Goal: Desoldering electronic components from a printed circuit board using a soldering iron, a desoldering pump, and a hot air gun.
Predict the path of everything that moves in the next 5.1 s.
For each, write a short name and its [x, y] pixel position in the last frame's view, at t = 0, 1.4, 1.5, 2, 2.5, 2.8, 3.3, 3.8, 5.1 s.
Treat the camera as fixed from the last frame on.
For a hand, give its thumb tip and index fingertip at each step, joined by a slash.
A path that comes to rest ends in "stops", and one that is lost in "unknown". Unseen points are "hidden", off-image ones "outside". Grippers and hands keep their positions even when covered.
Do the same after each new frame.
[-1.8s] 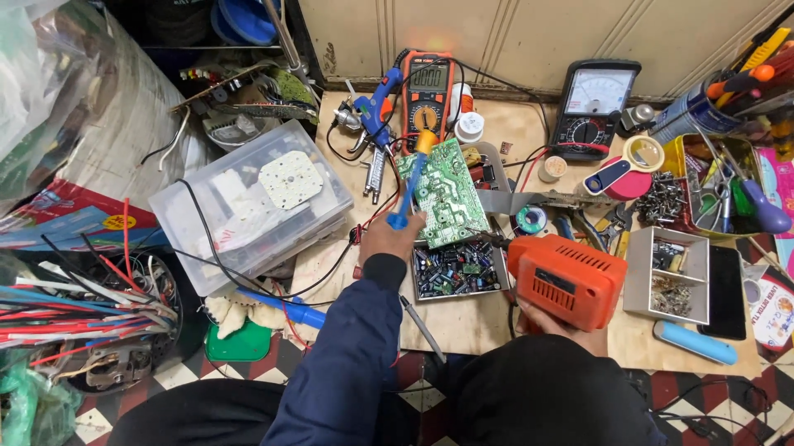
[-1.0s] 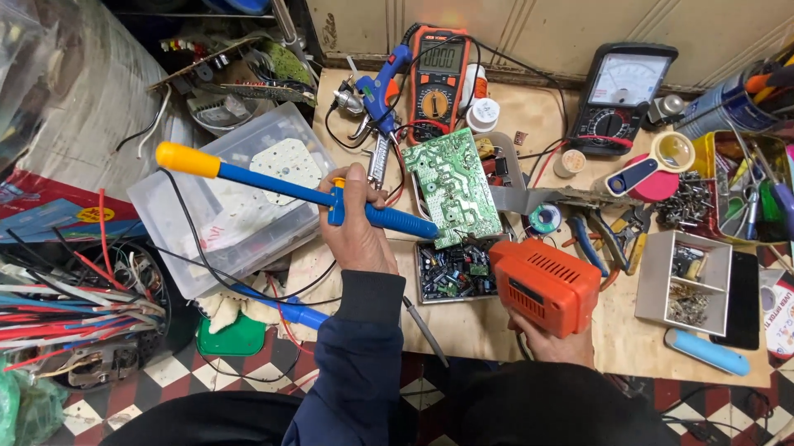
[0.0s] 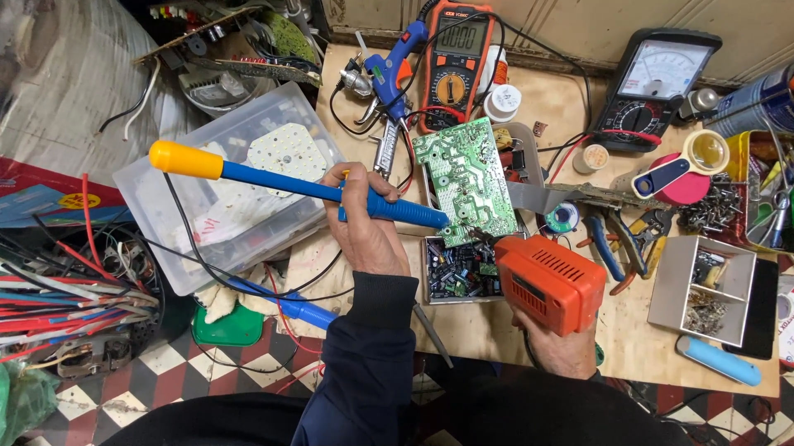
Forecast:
right hand: [517, 303]/[541, 257] [515, 304]/[540, 258] [514, 303]/[537, 258] [507, 306]/[531, 258] [510, 303]/[534, 259] [508, 302]/[529, 258] [515, 304]/[535, 259] [517, 306]/[541, 255] [526, 308]/[536, 287]

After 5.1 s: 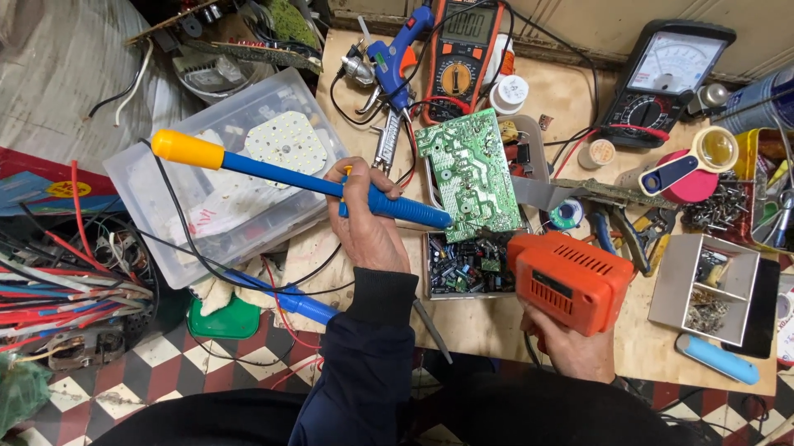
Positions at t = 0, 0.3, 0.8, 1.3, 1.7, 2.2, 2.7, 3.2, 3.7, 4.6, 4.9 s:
right hand: [526, 306]/[537, 285] [521, 300]/[547, 260] [529, 303]/[557, 266] [529, 318]/[561, 272] [531, 319]/[566, 266] [529, 320]/[560, 268] [527, 318]/[559, 267] [526, 318]/[555, 268] [528, 322]/[554, 272] [527, 314]/[540, 289] [527, 309]/[530, 300]

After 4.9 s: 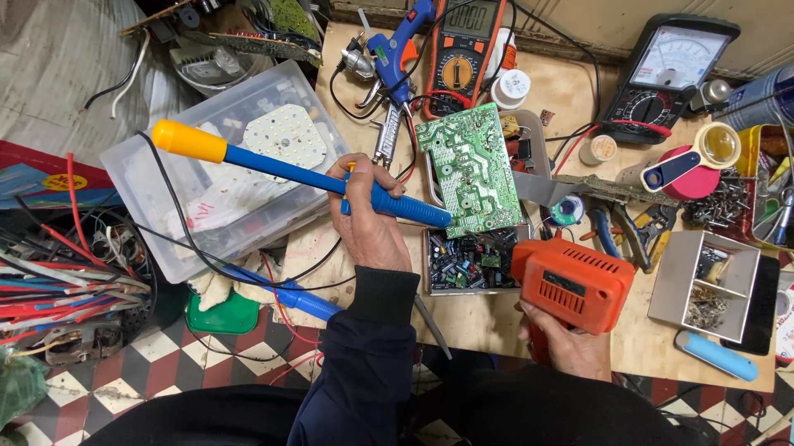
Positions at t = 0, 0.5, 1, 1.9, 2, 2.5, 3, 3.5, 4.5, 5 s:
blue desoldering pump with yellow cap: [334, 185] [333, 185] [335, 184] [336, 187] [340, 187] [349, 184] [347, 186] [351, 191] [331, 178] [336, 179]
orange soldering gun: [572, 286] [573, 288] [574, 284] [698, 397] [696, 400] [679, 385] [675, 378] [684, 383] [564, 274] [557, 271]
left hand: [363, 164]/[362, 163] [362, 166]/[363, 163] [362, 165]/[362, 163] [369, 163]/[361, 168] [372, 166]/[363, 171] [384, 167]/[378, 175] [388, 167]/[373, 170] [388, 167]/[380, 173] [362, 146]/[361, 153] [367, 147]/[362, 157]
right hand: [528, 304]/[531, 295] [528, 307]/[531, 295] [529, 301]/[534, 292] [637, 392]/[699, 361] [639, 398]/[702, 369] [635, 390]/[681, 365] [636, 381]/[658, 373] [636, 372]/[638, 376] [524, 297]/[553, 252] [520, 293]/[554, 242]

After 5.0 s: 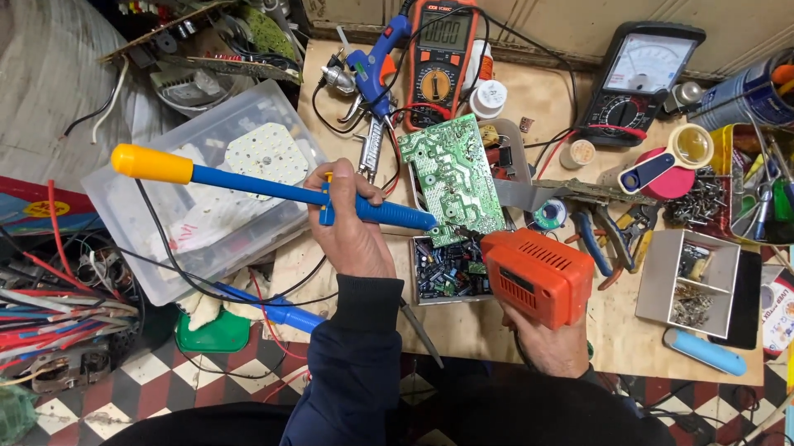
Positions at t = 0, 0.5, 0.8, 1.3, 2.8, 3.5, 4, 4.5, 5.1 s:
blue desoldering pump with yellow cap: [313, 197] [316, 194] [322, 192] [324, 190] [439, 285] [479, 351] [482, 350] [499, 361] [304, 216]
orange soldering gun: [538, 276] [539, 277] [540, 277] [541, 276] [676, 291] [706, 287] [638, 302] [667, 295] [566, 309]
left hand: [341, 164]/[337, 174] [347, 163]/[343, 171] [352, 162]/[350, 169] [354, 161]/[352, 167] [439, 287]/[428, 274] [493, 364]/[483, 326] [538, 357]/[549, 339] [526, 372]/[526, 339] [360, 199]/[343, 185]
right hand: [503, 299]/[534, 248] [503, 300]/[530, 249] [505, 302]/[536, 251] [506, 300]/[524, 265] [601, 293]/[629, 271] [636, 292]/[649, 262] [574, 319]/[597, 290] [597, 304]/[606, 276] [526, 341]/[578, 279]

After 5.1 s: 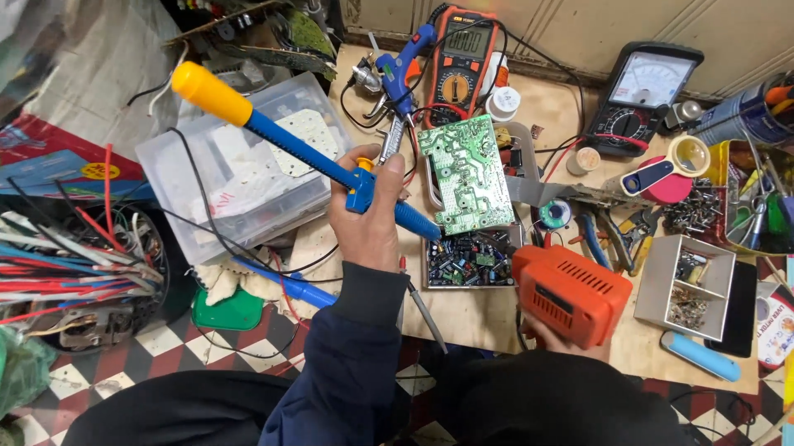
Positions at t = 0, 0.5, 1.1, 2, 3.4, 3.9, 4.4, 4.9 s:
blue desoldering pump with yellow cap: [345, 178] [361, 177] [364, 178] [368, 179] [367, 178] [349, 173] [311, 195] [339, 200]
orange soldering gun: [571, 295] [563, 299] [554, 290] [551, 287] [552, 286] [584, 295] [721, 384] [760, 334]
left hand: [396, 164]/[379, 156] [409, 154]/[390, 152] [411, 157]/[393, 155] [415, 158]/[396, 158] [405, 154]/[396, 162] [389, 147]/[381, 161] [369, 172]/[349, 173] [396, 190]/[373, 177]
right hand: [532, 323]/[583, 268] [538, 318]/[588, 265] [534, 311]/[576, 259] [530, 322]/[564, 272] [521, 319]/[552, 271] [539, 317]/[590, 285] [651, 373]/[655, 366] [719, 330]/[682, 331]

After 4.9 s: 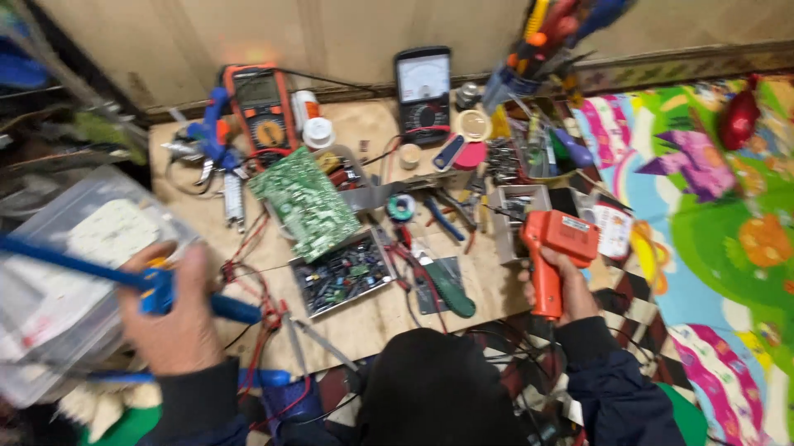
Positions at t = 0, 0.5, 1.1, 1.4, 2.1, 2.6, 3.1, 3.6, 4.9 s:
blue desoldering pump with yellow cap: [136, 281] [121, 186] [110, 254] [334, 162] [364, 166] [206, 208] [216, 249] stops
orange soldering gun: [558, 243] [542, 246] stops
small red capacitor: [242, 315] [242, 315] [242, 315] [245, 314] [250, 311] [249, 313] [245, 285] [282, 271] [375, 251]
left hand: [200, 250]/[176, 246] [168, 202]/[148, 154] [204, 265]/[149, 219] [299, 261]/[262, 181] [255, 316]/[247, 298] [249, 312]/[242, 307] [238, 295]/[233, 288] [281, 278]/[274, 263] [323, 271]/[306, 237]
right hand: [546, 251]/[528, 263] [536, 250]/[528, 255] [436, 294]/[430, 238] [358, 255]/[373, 246] [377, 209]/[377, 221] [209, 233]/[239, 240] [268, 254]/[259, 244] [288, 272]/[280, 256] [375, 254]/[379, 249]

